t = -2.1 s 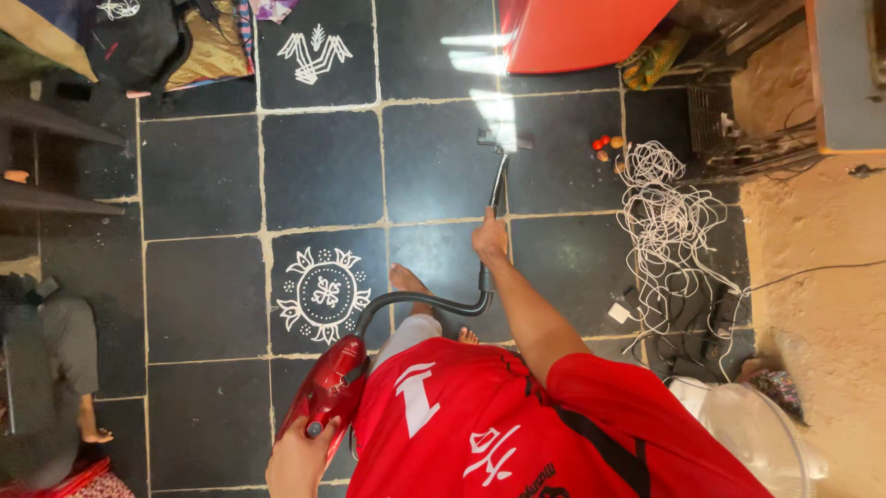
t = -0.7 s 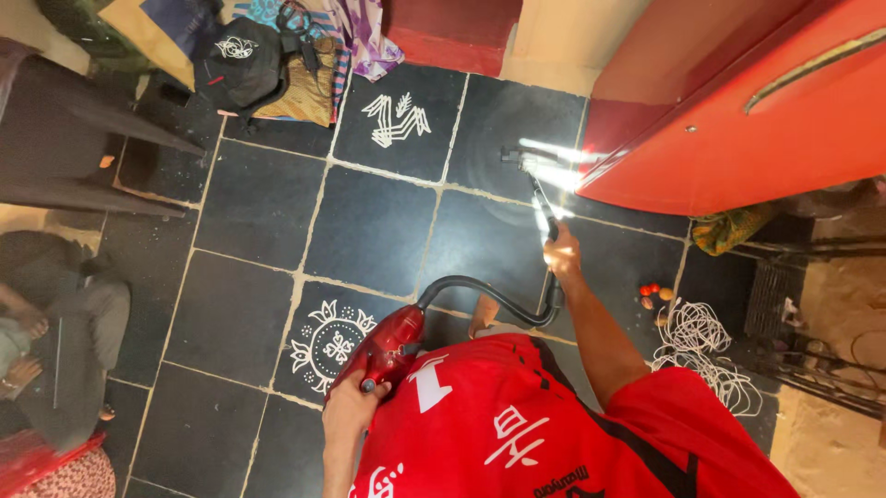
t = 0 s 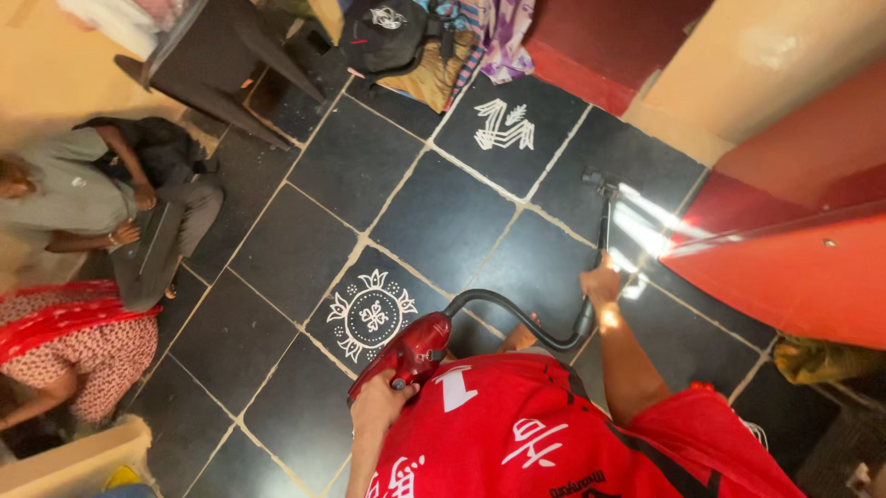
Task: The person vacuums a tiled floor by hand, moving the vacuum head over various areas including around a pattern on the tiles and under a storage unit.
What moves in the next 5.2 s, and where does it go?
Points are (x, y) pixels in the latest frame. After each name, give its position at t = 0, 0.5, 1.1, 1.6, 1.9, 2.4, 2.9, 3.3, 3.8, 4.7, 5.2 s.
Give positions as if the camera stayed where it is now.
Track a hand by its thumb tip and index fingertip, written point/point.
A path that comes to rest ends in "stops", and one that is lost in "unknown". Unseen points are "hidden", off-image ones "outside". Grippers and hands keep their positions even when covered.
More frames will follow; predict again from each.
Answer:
red handheld vacuum body: (408, 353) (403, 360) (394, 374) (376, 376) (346, 390) (296, 391) (321, 305) (352, 206) (377, 124) (414, 41) outside
black vacuum wand with floor head: (606, 228) (584, 213) (569, 215) (510, 236) (494, 214) (456, 227) (486, 162) (533, 96) (550, 55) (577, 103) (645, 87)
left hand: (417, 387)/(399, 381) (416, 393)/(396, 379) (414, 397)/(397, 388) (399, 397)/(375, 390) (371, 401)/(349, 400) (317, 400)/(305, 405) (332, 317)/(320, 318) (354, 218)/(341, 234) (371, 140)/(358, 155) (404, 49)/(395, 50) (452, 4)/(444, 4)
right hand: (586, 272)/(602, 249) (584, 250)/(589, 222) (571, 257)/(575, 233) (537, 278)/(536, 250) (514, 244)/(521, 220) (466, 257)/(482, 245) (508, 193)/(516, 188) (544, 132)/(554, 130) (561, 92)/(565, 79) (558, 151)/(580, 147) (605, 126)/(626, 129)

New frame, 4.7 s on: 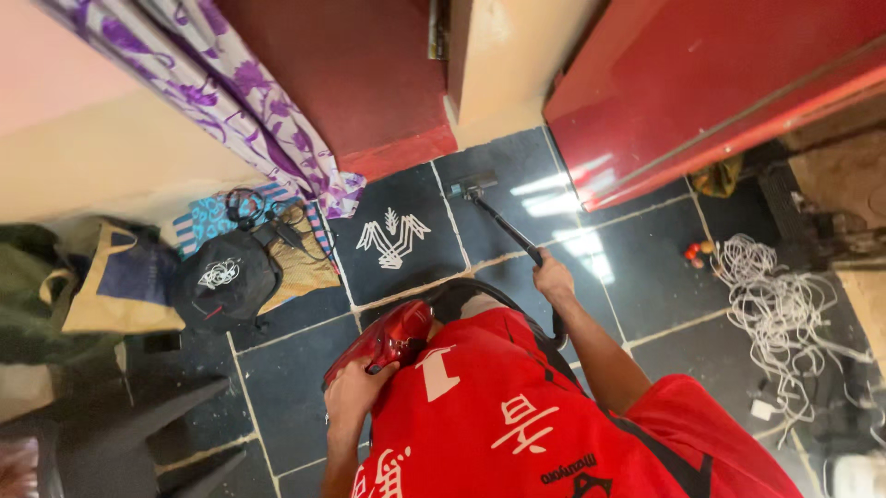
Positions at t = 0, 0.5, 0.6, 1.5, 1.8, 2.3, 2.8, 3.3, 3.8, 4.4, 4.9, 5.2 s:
red handheld vacuum body: (388, 343) (383, 270) (377, 253) (318, 182) (288, 163) (264, 173) (261, 169) (269, 158) (286, 169) (310, 175) (329, 182) (356, 194)
black vacuum wand with floor head: (503, 221) (526, 164) (528, 148) (507, 152) (500, 152) (512, 139) (499, 158) (513, 152) (517, 165) (522, 211) (556, 233) (586, 235)
left hand: (397, 365)/(377, 364) (388, 288)/(368, 286) (382, 273)/(360, 279) (307, 197)/(278, 201) (274, 180)/(249, 176) (241, 187)/(235, 173) (239, 180)/(233, 168) (245, 169)/(241, 162) (255, 177)/(256, 169) (268, 181)/(280, 177) (295, 188)/(279, 179) (327, 199)/(300, 194)
right hand: (535, 267)/(541, 247) (535, 214)/(545, 200) (532, 201)/(542, 189) (482, 205)/(499, 195) (453, 194)/(474, 190) (462, 172)/(482, 167) (441, 202)/(464, 197) (458, 182)/(481, 180) (469, 206)/(488, 201) (461, 249)/(480, 250) (497, 258)/(517, 262) (530, 260)/(550, 264)

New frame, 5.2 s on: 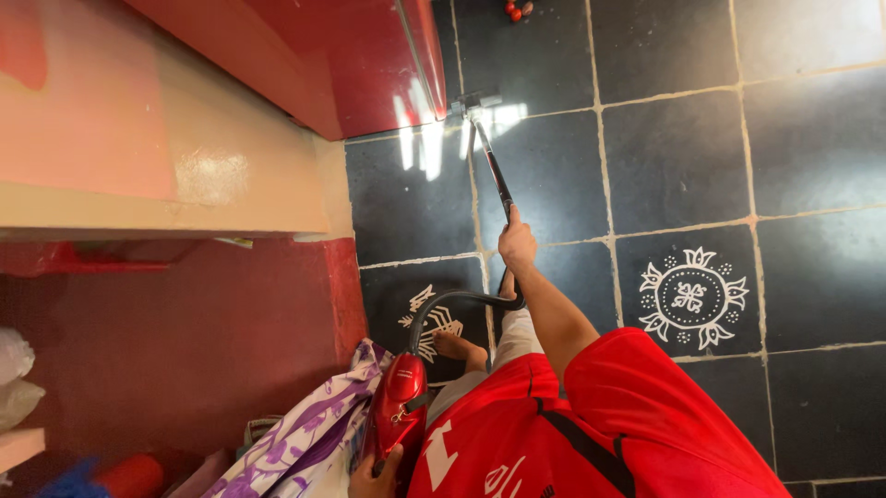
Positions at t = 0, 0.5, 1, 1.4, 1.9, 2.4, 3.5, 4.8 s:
red handheld vacuum body: (399, 407) (444, 315) (466, 210) (467, 155) (463, 227) (405, 323) (408, 346) (376, 371)
black vacuum wand with floor head: (493, 160) (607, 147) (696, 198) (653, 251) (574, 309) (566, 363) (549, 393) (502, 420)
left hand: (401, 446)/(390, 470) (436, 347)/(412, 363) (452, 234)/(417, 241) (452, 165)/(429, 158) (447, 235)/(435, 218) (389, 334)/(375, 317) (393, 357)/(380, 337) (357, 381)/(349, 355)
right hand: (506, 227)/(515, 206) (608, 221)/(622, 198) (646, 242)/(666, 233) (595, 266)/(618, 266) (509, 326)/(532, 329) (506, 378)/(526, 379) (489, 407)/(513, 406) (437, 445)/(460, 443)

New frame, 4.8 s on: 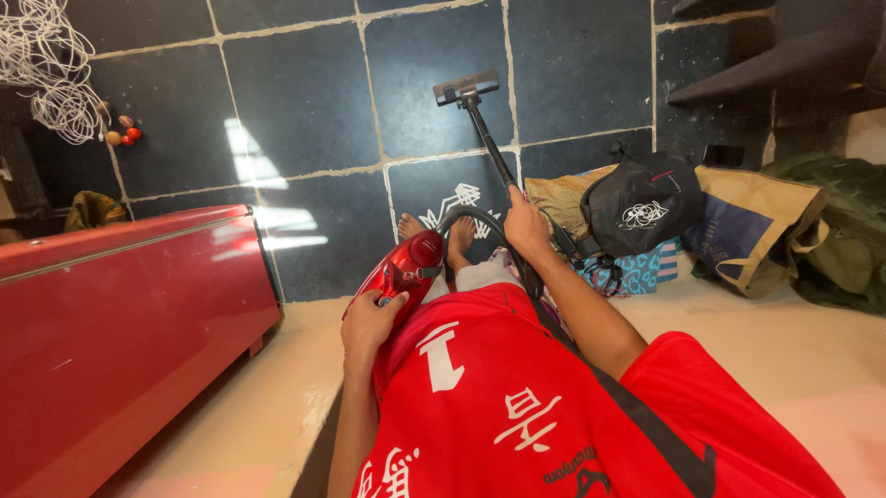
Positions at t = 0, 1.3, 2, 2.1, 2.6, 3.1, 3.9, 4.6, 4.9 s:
red handheld vacuum body: (401, 277) (367, 311) (360, 314) (357, 309) (329, 248) (307, 170) (307, 66) outside outside
black vacuum wand with floor head: (487, 140) (445, 141) (427, 139) (421, 125) (393, 56) (435, 8) outside outside outside
left hand: (404, 296)/(387, 303) (368, 335)/(360, 358) (362, 339)/(357, 357) (358, 332)/(355, 351) (331, 269)/(330, 293) (307, 186)/(302, 209) (310, 75)/(303, 103) outside/(306, 39) outside/(304, 40)
right hand: (512, 211)/(514, 186) (473, 209)/(465, 188) (449, 201)/(445, 183) (444, 186)/(438, 171) (427, 120)/(417, 96) (459, 79)/(459, 54) outside outside outside

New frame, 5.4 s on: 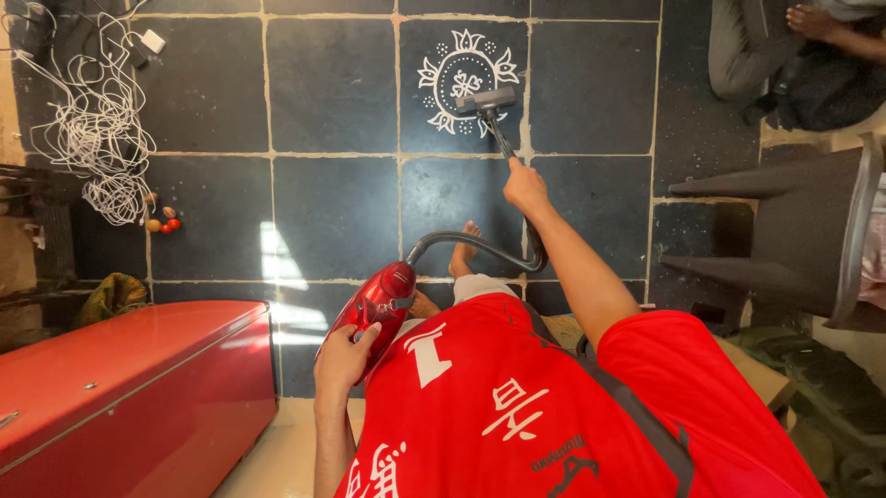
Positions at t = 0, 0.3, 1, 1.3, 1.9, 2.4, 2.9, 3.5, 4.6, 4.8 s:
red handheld vacuum body: (375, 308) (372, 329) (369, 322) (372, 308) (387, 278) (383, 241) (359, 245) (274, 252) (270, 145) (284, 131)
black vacuum wand with floor head: (500, 134) (494, 169) (490, 161) (489, 132) (482, 56) (480, 45) (456, 100) (390, 122) (400, 5) outside
left hand: (376, 325)/(365, 347) (371, 346)/(361, 367) (371, 340)/(358, 362) (374, 324)/(365, 348) (385, 295)/(383, 324) (390, 261)/(382, 289) (362, 269)/(349, 298) (272, 271)/(260, 292) (270, 163)/(261, 192) (281, 146)/(270, 176)
right hand: (516, 182)/(513, 165) (509, 219)/(506, 202) (497, 212)/(496, 198) (497, 183)/(495, 169) (485, 102)/(483, 94) (484, 90)/(484, 78) (464, 158)/(463, 144) (405, 165)/(405, 150) (403, 58)/(406, 48) (420, 48)/(423, 35)

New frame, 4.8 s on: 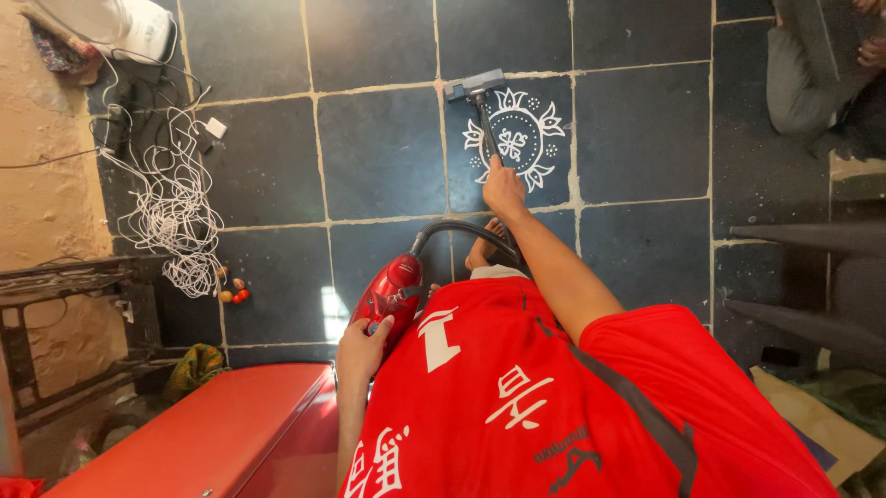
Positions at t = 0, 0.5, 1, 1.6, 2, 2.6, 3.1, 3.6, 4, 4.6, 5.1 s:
red handheld vacuum body: (389, 299) (417, 235) (443, 166) (425, 46) outside (461, 25) (478, 68) (490, 78) (493, 50) (483, 54) (479, 39)
black vacuum wand with floor head: (486, 127) (523, 90) (559, 43) outside outside outside outside outside outside outside outside
left hand: (390, 317)/(379, 342) (418, 255)/(402, 275) (443, 181)/(423, 202) (429, 60)/(410, 87) (430, 17)/(413, 50) (463, 43)/(451, 71) (479, 82)/(466, 114) (488, 84)/(476, 117) (499, 65)/(480, 86) (480, 75)/(467, 82) (472, 53)/(464, 56)
right hand: (495, 176)/(496, 162) (543, 141)/(540, 128) (576, 89)/(574, 78) outside outside outside (607, 6)/outside (595, 30)/(587, 13) (574, 23)/(565, 7) (533, 3)/outside outside

